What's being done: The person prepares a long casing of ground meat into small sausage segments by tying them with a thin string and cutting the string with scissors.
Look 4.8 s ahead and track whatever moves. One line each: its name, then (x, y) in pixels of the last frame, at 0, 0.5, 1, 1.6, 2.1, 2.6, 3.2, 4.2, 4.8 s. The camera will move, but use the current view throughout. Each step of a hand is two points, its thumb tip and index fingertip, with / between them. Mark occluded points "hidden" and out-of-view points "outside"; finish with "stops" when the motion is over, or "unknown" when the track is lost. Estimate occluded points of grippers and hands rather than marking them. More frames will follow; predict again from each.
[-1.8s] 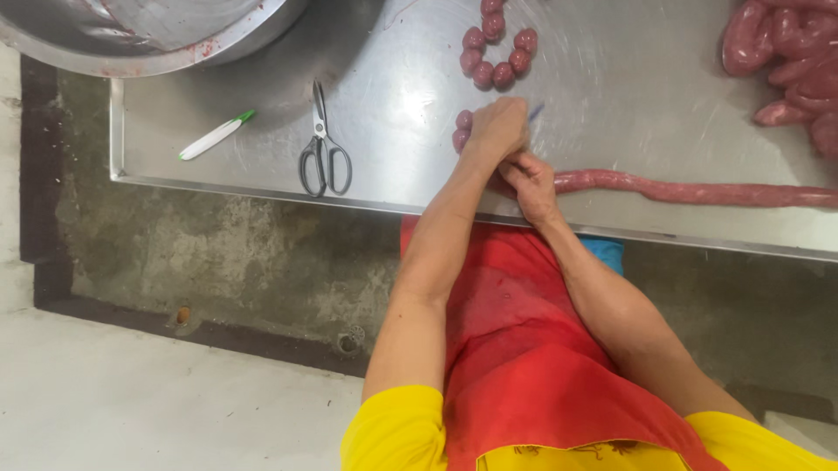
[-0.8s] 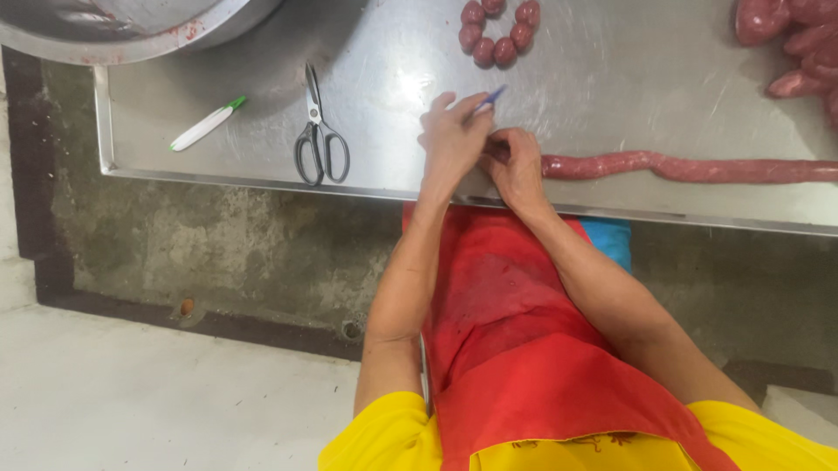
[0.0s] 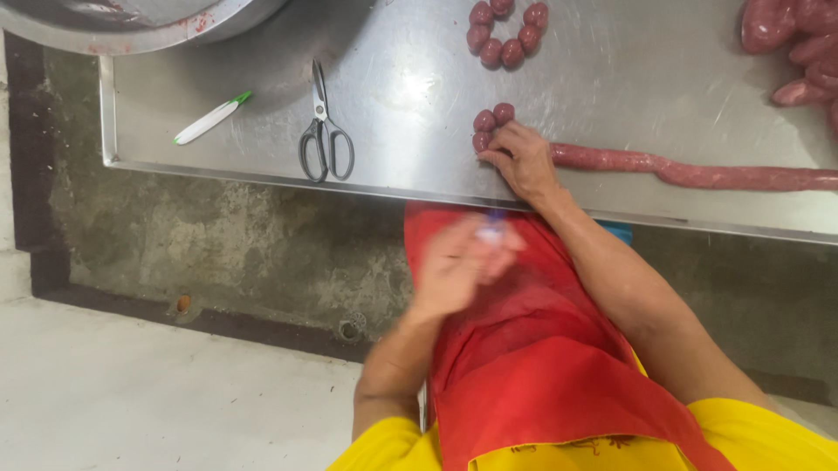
blue and white string shuttle: (491, 232) (444, 186) (556, 67) (479, 111) (473, 182) (412, 144) (541, 78) (514, 146) (545, 225)
long, partly tied sausage casing: (568, 156) (600, 158) (572, 174) (575, 174) (570, 173) (576, 172) (583, 177) (572, 180) (571, 168)
left hand: (475, 239)/(494, 234) (440, 183)/(440, 162) (543, 91)/(532, 92) (493, 134)/(479, 115) (484, 198)/(493, 185) (425, 168)/(429, 137) (535, 106)/(524, 79) (502, 162)/(505, 130) (540, 228)/(546, 213)
right hand: (482, 155)/(495, 145) (510, 151)/(518, 123) (497, 165)/(494, 143) (497, 159)/(503, 141) (488, 167)/(503, 159) (492, 156)/(499, 149) (498, 161)/(500, 137) (504, 169)/(505, 153) (489, 165)/(503, 152)

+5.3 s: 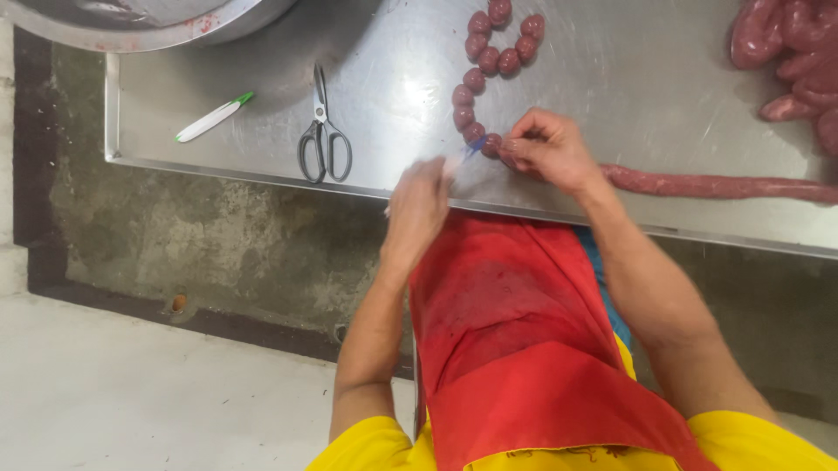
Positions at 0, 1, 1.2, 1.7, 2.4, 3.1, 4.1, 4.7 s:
blue and white string shuttle: (456, 161) (577, 52) (565, 43) (456, 111) (385, 291) (285, 228) (422, 157) (463, 217)
long, partly tied sausage casing: (610, 175) (594, 159) (590, 165) (578, 173) (575, 159) (622, 172) (601, 178) (594, 178)
left hand: (453, 180)/(451, 161) (573, 86)/(558, 71) (536, 114)/(538, 93) (478, 136)/(475, 115) (447, 298)/(455, 280) (313, 241)/(317, 248) (435, 150)/(433, 137) (457, 237)/(455, 223)
right hand: (511, 144)/(517, 139) (521, 145)/(513, 126) (517, 152)/(511, 138) (497, 160)/(507, 141) (489, 167)/(507, 156) (512, 149)/(515, 159) (507, 159)/(511, 174) (511, 147)/(511, 147)

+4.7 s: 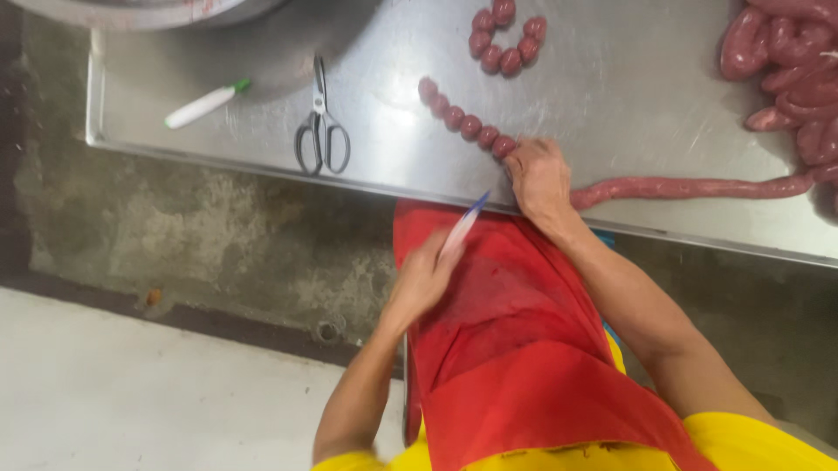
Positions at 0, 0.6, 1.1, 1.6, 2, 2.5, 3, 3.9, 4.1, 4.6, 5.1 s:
blue and white string shuttle: (461, 229) (581, 213) (200, 220) (500, 185) (534, 194) (255, 236) (486, 205) (513, 96) (475, 180) (488, 117) (511, 210)
long, partly tied sausage casing: (587, 196) (625, 199) (581, 203) (607, 200) (611, 195) (565, 197) (604, 197) (587, 182) (587, 195) (567, 187) (569, 184)
left hand: (455, 249)/(452, 235) (562, 227)/(557, 207) (267, 219)/(285, 220) (483, 211)/(483, 194) (536, 224)/(534, 194) (285, 255)/(321, 229) (469, 232)/(468, 202) (511, 121)/(511, 108) (474, 176)/(473, 161) (490, 125)/(484, 116) (508, 221)/(518, 216)
right hand: (508, 163)/(508, 163) (512, 169)/(502, 177) (504, 171)/(507, 170) (536, 193)/(555, 152) (519, 169)/(507, 184) (495, 150)/(502, 140) (517, 181)/(539, 152) (517, 168)/(511, 157) (519, 179)/(511, 166) (489, 177)/(504, 160) (489, 176)/(506, 168)

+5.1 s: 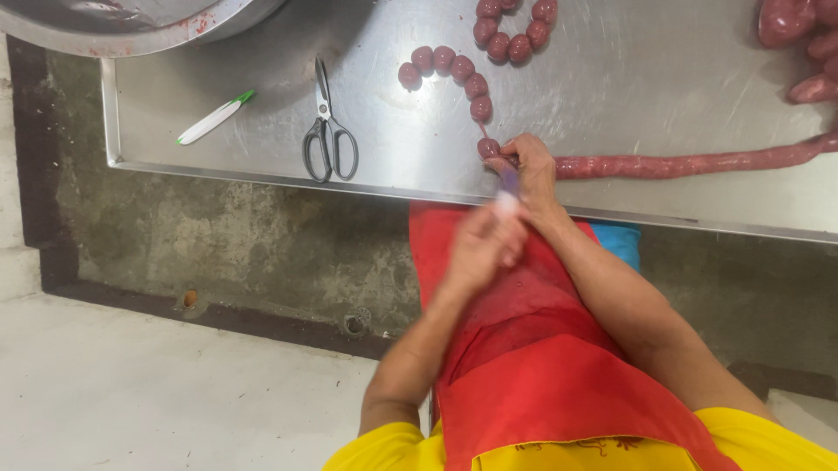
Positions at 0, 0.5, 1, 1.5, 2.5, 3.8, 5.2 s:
blue and white string shuttle: (507, 200) (422, 145) (528, 123) (492, 105) (486, 164) (484, 173) (438, 210)
long, partly tied sausage casing: (571, 167) (586, 177) (583, 183) (583, 180) (573, 174) (592, 179) (570, 166)
left hand: (504, 212)/(514, 206) (420, 174)/(421, 143) (509, 126)/(497, 102) (490, 118)/(493, 101) (489, 177)/(498, 169) (469, 188)/(465, 175) (464, 215)/(458, 219)
right hand: (488, 163)/(505, 154) (500, 153)/(511, 149) (508, 176)/(505, 149) (507, 172)/(502, 157) (492, 167)/(505, 160) (510, 172)/(516, 156) (484, 172)/(503, 159)

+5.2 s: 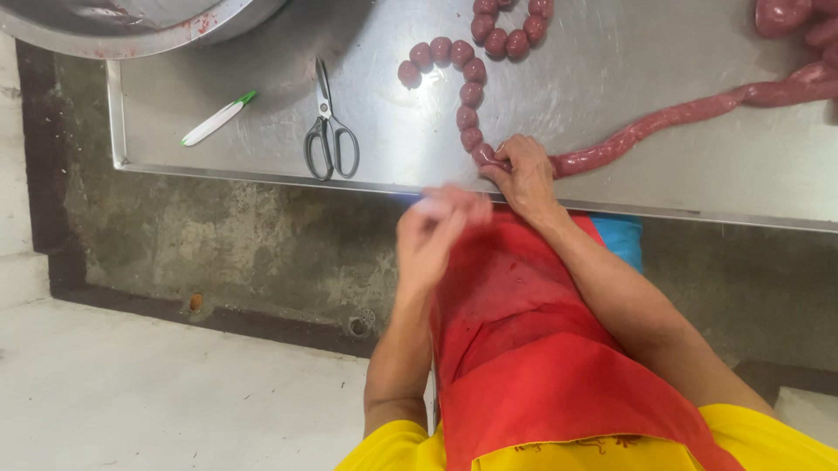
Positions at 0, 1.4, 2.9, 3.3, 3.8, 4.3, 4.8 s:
blue and white string shuttle: (435, 207) (518, 106) (376, 280) (474, 211) (300, 226) (498, 127) (511, 45)
long, partly tied sausage casing: (568, 164) (562, 167) (552, 162) (554, 163) (555, 159) (563, 149) (557, 143)
left hand: (460, 211)/(455, 215) (494, 112)/(487, 88) (421, 266)/(424, 252) (492, 262)/(512, 258) (362, 241)/(364, 211) (471, 150)/(463, 123) (510, 101)/(505, 88)
right hand: (483, 171)/(501, 158) (480, 165)/(475, 141) (471, 171)/(491, 160) (476, 159)/(489, 135) (482, 150)/(494, 146) (486, 165)/(488, 146) (492, 146)/(479, 137)

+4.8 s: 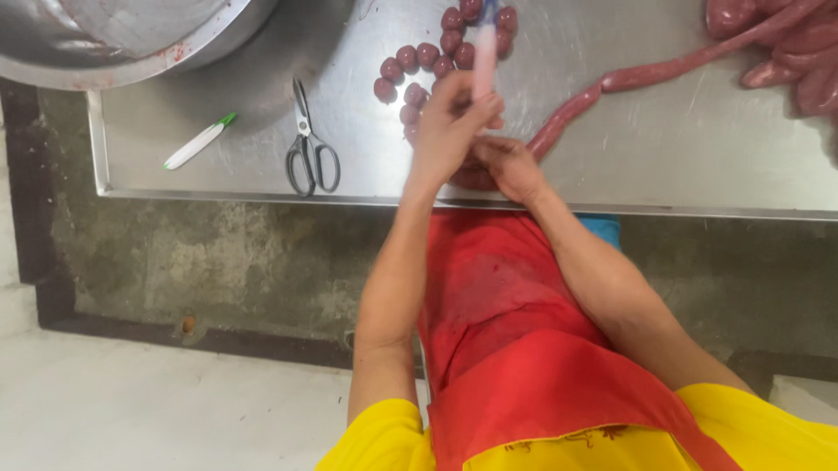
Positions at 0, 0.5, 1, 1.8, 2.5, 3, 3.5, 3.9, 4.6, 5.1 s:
blue and white string shuttle: (486, 55) (359, 179) (427, 134) (482, 236) (469, 134) (470, 114) (439, 156) (458, 150) (398, 211) (313, 211)
long, partly tied sausage casing: (540, 147) (551, 164) (530, 173) (531, 159) (549, 147) (549, 150) (548, 166) (531, 171) (527, 158) (570, 154)
left hand: (488, 110)/(483, 97) (372, 180)/(365, 173) (439, 154)/(432, 134) (485, 265)/(487, 253) (450, 166)/(446, 146) (478, 126)/(473, 111) (448, 172)/(435, 142) (454, 168)/(456, 159) (411, 233)/(430, 230) (330, 217)/(341, 205)
right hand: (476, 153)/(463, 144) (472, 165)/(467, 156) (454, 177)/(463, 157) (452, 174)/(463, 163) (475, 173)/(470, 151) (485, 163)/(472, 152) (473, 173)/(467, 158) (459, 185)/(468, 171) (455, 179)/(465, 171) (484, 142)/(490, 156)

